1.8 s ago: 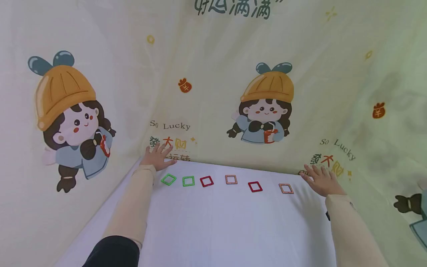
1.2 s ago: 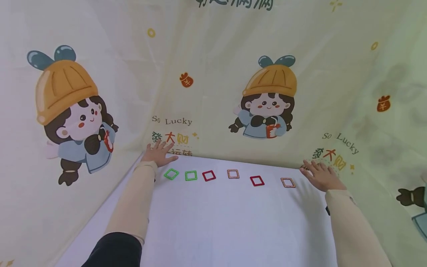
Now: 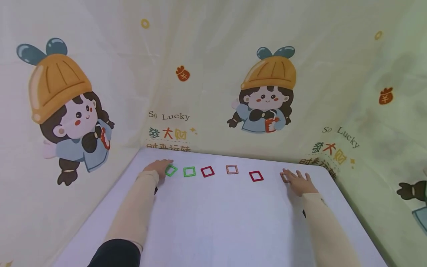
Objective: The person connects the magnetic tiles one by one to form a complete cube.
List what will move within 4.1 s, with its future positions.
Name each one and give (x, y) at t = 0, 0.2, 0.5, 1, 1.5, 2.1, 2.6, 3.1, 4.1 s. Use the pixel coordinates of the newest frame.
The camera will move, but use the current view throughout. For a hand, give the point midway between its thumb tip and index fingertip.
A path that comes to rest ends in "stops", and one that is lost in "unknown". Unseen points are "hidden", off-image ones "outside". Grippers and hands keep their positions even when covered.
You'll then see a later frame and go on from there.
green square magnetic tile: (171, 171) (171, 171) (170, 171) (173, 173) (175, 180) (187, 191) (202, 203) (219, 215) (223, 217)
left hand: (166, 170) (165, 171) (164, 172) (167, 176) (168, 183) (181, 193) (196, 206) (215, 217) (220, 220)

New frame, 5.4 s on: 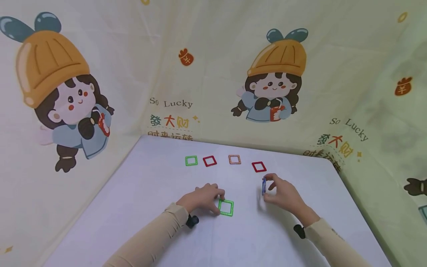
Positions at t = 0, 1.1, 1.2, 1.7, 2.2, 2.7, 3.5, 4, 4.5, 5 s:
orange square magnetic tile: (264, 185) (239, 203) (238, 203) (236, 203) stops
left hand: (221, 211) (220, 210) (221, 210) (221, 209) (220, 209) (221, 207) (194, 161) (191, 162) stops
right hand: (266, 189) (240, 205) (239, 206) (236, 206) stops

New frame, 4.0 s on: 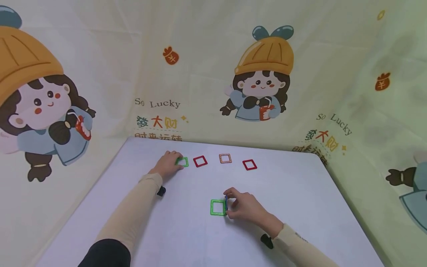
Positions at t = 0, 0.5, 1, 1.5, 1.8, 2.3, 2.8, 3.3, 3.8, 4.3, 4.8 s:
green square magnetic tile: (182, 162) (182, 161) (182, 160) (183, 163) (186, 164) (196, 169) (205, 174) (212, 183) (216, 187) (217, 190) (218, 193)
left hand: (181, 163) (181, 165) (179, 164) (180, 161) (184, 161) (193, 167) (203, 172) (209, 181) (214, 185) (216, 188) (217, 191)

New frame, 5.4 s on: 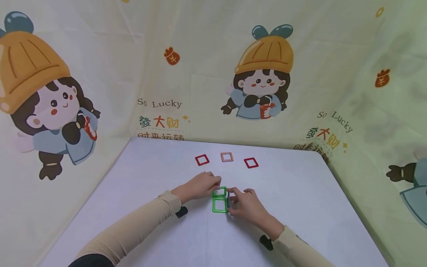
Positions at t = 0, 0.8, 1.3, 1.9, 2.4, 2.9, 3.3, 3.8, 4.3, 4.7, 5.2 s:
green square magnetic tile: (220, 192) (221, 193) (221, 194) (229, 193) (230, 201) (229, 204) stops
red square magnetic tile: (202, 159) (202, 159) (202, 159) (202, 159) (202, 159) (202, 162) (201, 163) (204, 166) (216, 173) (224, 187) (224, 193)
orange square magnetic tile: (228, 202) (228, 201) (228, 202) (228, 204) (222, 208) (219, 210) stops
left hand: (218, 191) (221, 193) (220, 192) (204, 171) (198, 166) (198, 166) (193, 163) (197, 164) (213, 171) (222, 183) (221, 190)
right hand: (227, 203) (230, 196) (227, 196) (233, 202) (230, 212) (227, 217) stops

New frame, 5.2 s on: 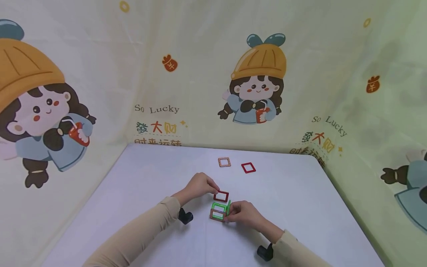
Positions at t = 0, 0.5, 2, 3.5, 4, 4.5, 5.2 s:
green square magnetic tile: (228, 208) (227, 208) (228, 211) (221, 221) stops
red square magnetic tile: (221, 196) (221, 199) (224, 200) (230, 211) stops
orange square magnetic tile: (224, 162) (224, 162) (223, 162) (223, 163) (226, 165) (222, 174) (226, 186)
left hand: (218, 194) (218, 195) (218, 171) (217, 161) (220, 164) (217, 172) (220, 183)
right hand: (225, 222) (225, 221) (231, 209) (229, 228) stops

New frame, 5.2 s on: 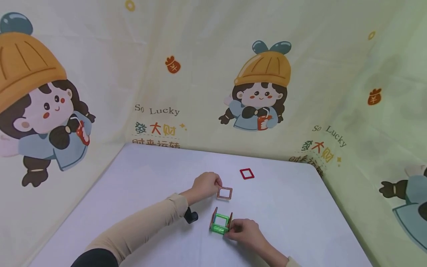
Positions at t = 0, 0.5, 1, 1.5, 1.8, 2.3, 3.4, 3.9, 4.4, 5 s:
orange square magnetic tile: (225, 193) (225, 203) (224, 209) (223, 212) (223, 212) (223, 211) (223, 211) (223, 210) stops
red square magnetic tile: (247, 174) (247, 174) (247, 174) (247, 174) (247, 174) (247, 174) (246, 173) (247, 174) (244, 178) (236, 190)
left hand: (219, 190) (219, 199) (220, 206) (219, 210) (221, 214) (215, 224) stops
right hand: (227, 238) (226, 238) (227, 238) (226, 237) (227, 237) (230, 235) (248, 173) (248, 172) (243, 178) (233, 188)

